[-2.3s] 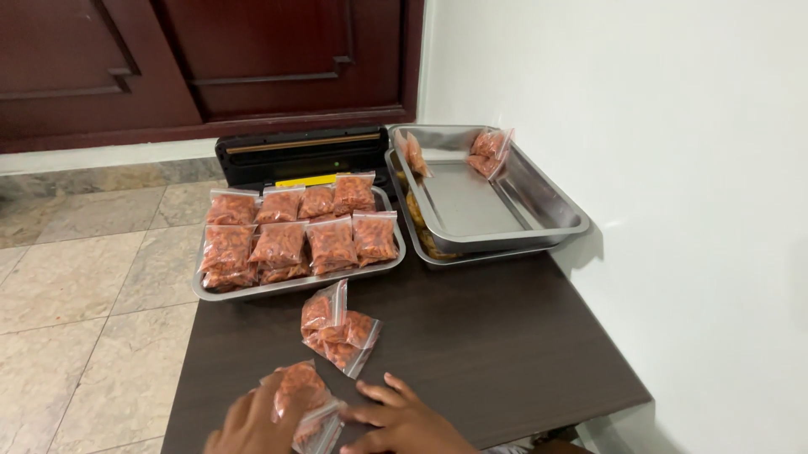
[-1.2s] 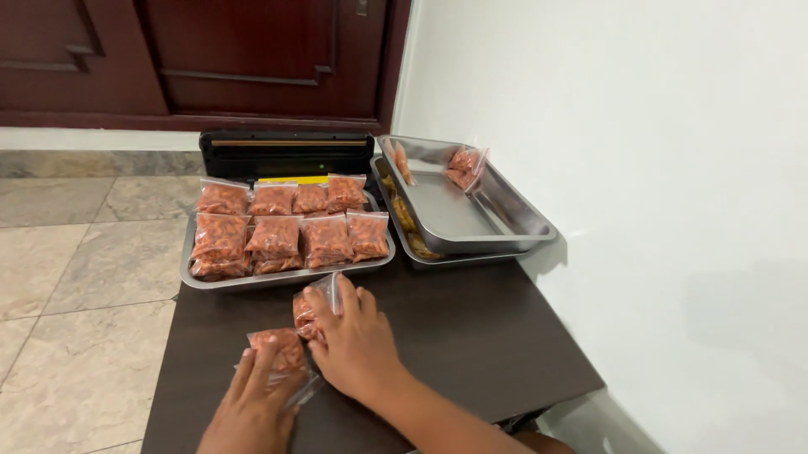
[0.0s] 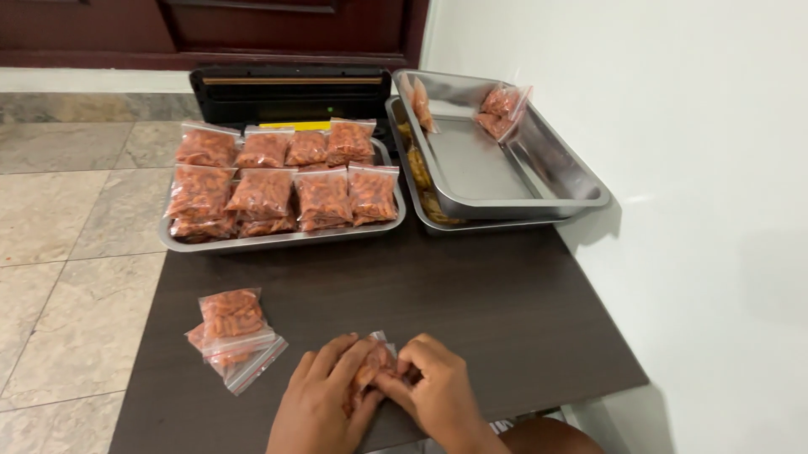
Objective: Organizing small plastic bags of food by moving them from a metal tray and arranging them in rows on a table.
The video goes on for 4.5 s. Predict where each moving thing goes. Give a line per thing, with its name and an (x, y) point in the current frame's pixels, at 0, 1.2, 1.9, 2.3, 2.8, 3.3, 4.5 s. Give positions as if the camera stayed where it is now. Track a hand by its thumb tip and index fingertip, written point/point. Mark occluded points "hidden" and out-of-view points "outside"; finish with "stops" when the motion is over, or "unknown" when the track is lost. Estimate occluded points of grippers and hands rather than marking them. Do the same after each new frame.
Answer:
small zip bag of orange snacks: (385, 366) (413, 343) (408, 347) (382, 369) (391, 381) (378, 373) (374, 386)
small zip bag of orange snacks: (366, 368) (360, 361) (238, 347) (248, 336) stops
small zip bag of orange snacks: hidden (348, 375) (281, 302) (288, 296) stops
left hand: (375, 400)/(371, 343) (367, 378)/(355, 350) (338, 362)/(289, 304) (387, 395)/(379, 381) (381, 391)/(380, 372) (363, 383)/(330, 325) (367, 388)/(354, 341)
right hand: (375, 381)/(403, 379) (407, 362)/(417, 316) (410, 352)/(431, 350) (409, 386)/(410, 363) (386, 407)/(400, 339) (396, 401)/(403, 334) (389, 401)/(381, 367)

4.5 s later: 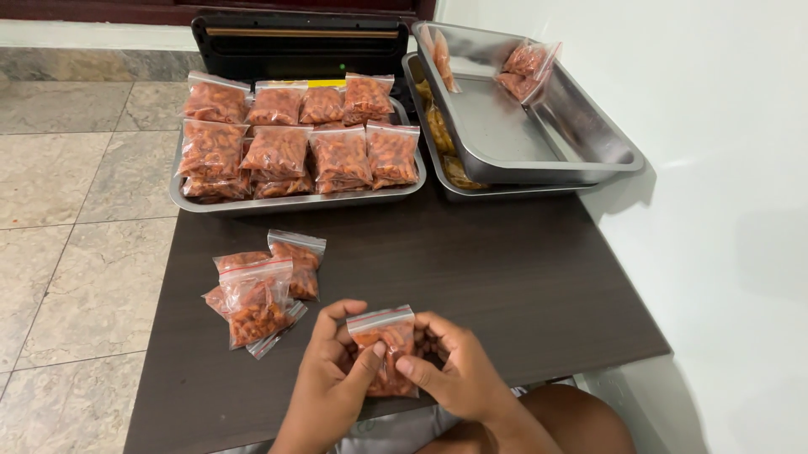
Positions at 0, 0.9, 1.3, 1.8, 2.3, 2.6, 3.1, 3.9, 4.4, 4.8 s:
small zip bag of orange snacks: (385, 352) (393, 332) (392, 313) (460, 285) (360, 308) (362, 306) (372, 305) (541, 243) (531, 232) (531, 232)
left hand: (379, 354)/(364, 307) (370, 351)/(363, 326) (362, 365)/(354, 359) (272, 324)/(242, 315) (330, 339)/(315, 295) (371, 359)/(375, 326) (374, 365)/(374, 326) (356, 350)/(344, 324) (277, 330)/(209, 283) (263, 333)/(246, 320)
right hand: (402, 366)/(393, 333) (424, 327)/(460, 277) (405, 349)/(398, 345) (481, 304)/(477, 292) (374, 376)/(365, 339) (388, 372)/(377, 359) (381, 369)/(382, 345) (551, 271)/(558, 258) (438, 323)/(443, 286) (390, 364)/(383, 325)

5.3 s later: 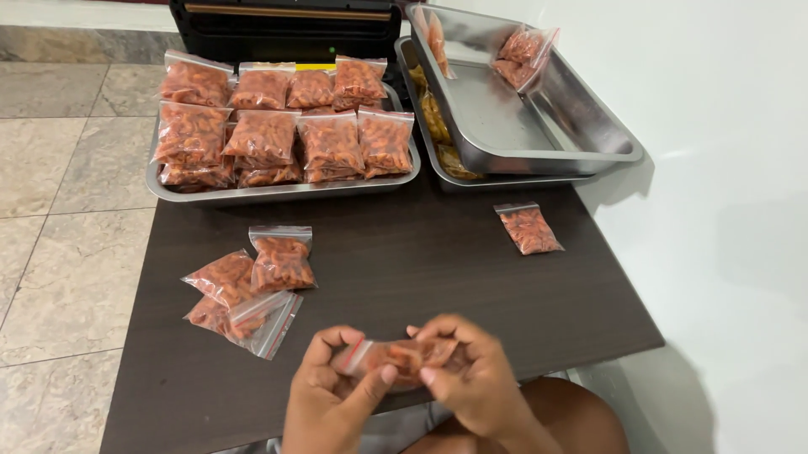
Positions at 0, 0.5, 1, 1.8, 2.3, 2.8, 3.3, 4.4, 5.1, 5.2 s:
small zip bag of orange snacks: (528, 228) (528, 228) (528, 228) (528, 228) (528, 228) (528, 228) (528, 228) (535, 249) stops
small zip bag of orange snacks: (394, 361) (437, 389) (405, 379) (396, 402) (404, 312) (395, 316) (386, 325) (393, 329) stops
left hand: (387, 375)/(363, 340) (403, 403)/(404, 356) (375, 394)/(387, 373) (372, 403)/(362, 399) (333, 381)/(333, 357) (379, 373)/(387, 337) (383, 365)/(378, 330) stops
right hand: (429, 374)/(420, 344) (456, 382)/(451, 343) (420, 404)/(412, 358) (409, 424)/(425, 405) (442, 371)/(431, 361) (406, 367)/(401, 360) (409, 370)/(406, 362) (561, 260)/(554, 253) (508, 313)/(518, 282) (534, 299)/(548, 264)

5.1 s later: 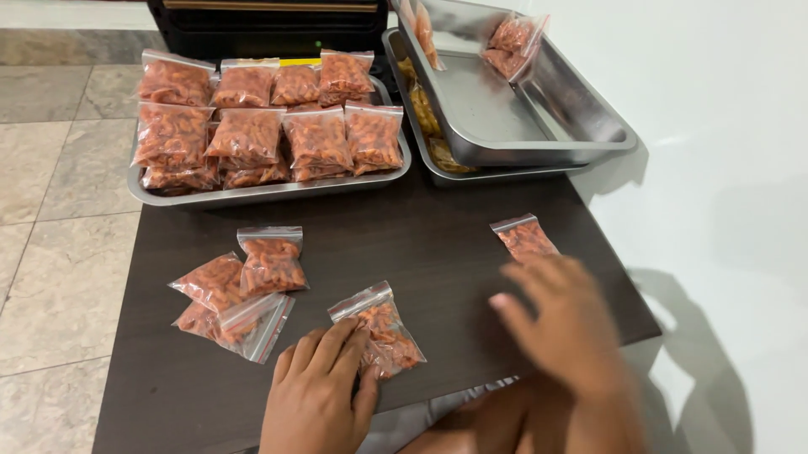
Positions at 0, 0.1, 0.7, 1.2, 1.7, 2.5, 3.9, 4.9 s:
small zip bag of orange snacks: (526, 241) (527, 242) (551, 222) stops
small zip bag of orange snacks: (380, 330) (379, 331) (378, 329) (475, 235) (492, 228) (499, 231) stops
small zip bag of orange snacks: (271, 260) (271, 260) (271, 260) (271, 260) (271, 260) (300, 278) (396, 342) (580, 286)
left hand: (376, 371)/(363, 333) (375, 371)/(363, 332) (375, 372)/(362, 334) (308, 350)/(277, 298) (287, 355)/(249, 307) (352, 354)/(295, 294) (365, 367)/(363, 352) (274, 341)/(257, 319)
right hand: (498, 308)/(507, 276) (524, 292)/(538, 255) (474, 328)/(501, 256) (469, 305)/(476, 260) (486, 294)/(492, 251) (393, 375)/(392, 316) (395, 379)/(392, 369) (555, 312)/(551, 300)

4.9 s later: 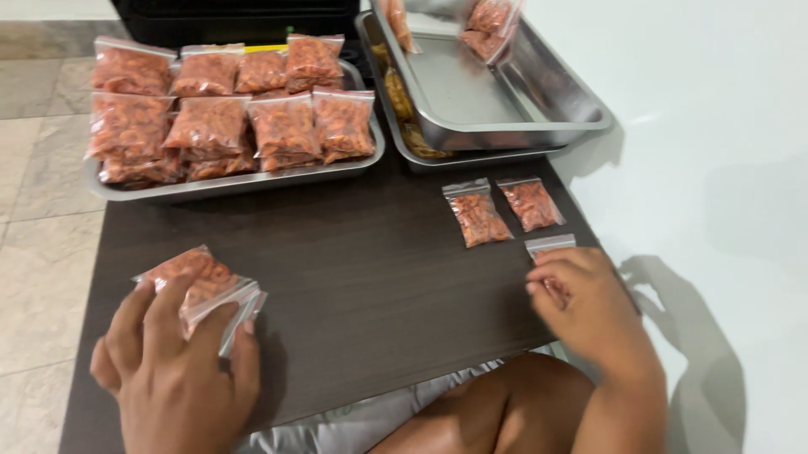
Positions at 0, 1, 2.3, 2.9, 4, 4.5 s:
small zip bag of orange snacks: (198, 285) (370, 333) (408, 304) (501, 276) (507, 287) (507, 287)
small zip bag of orange snacks: (217, 322) (217, 322) (221, 312) (303, 309) (380, 301) (372, 298)
left hand: (248, 329)/(231, 307) (325, 371)/(339, 349) (239, 342)/(209, 297) (304, 341)/(297, 303) (313, 346)/(263, 286) (349, 366)/(341, 323)
right hand: (533, 295)/(529, 283) (396, 365)/(390, 309) (399, 332)/(398, 322) (484, 297)/(484, 287) (369, 393)/(374, 331) (389, 340)/(380, 317)

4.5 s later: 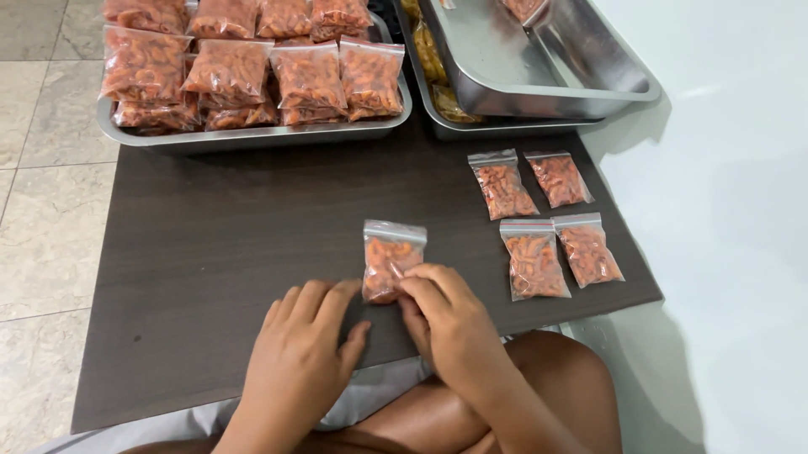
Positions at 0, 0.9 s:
small zip bag of orange snacks: (391, 262) (375, 285)
left hand: (363, 330)/(357, 286) (355, 340)/(355, 308)
right hand: (406, 306)/(399, 282) (388, 348)/(387, 305)

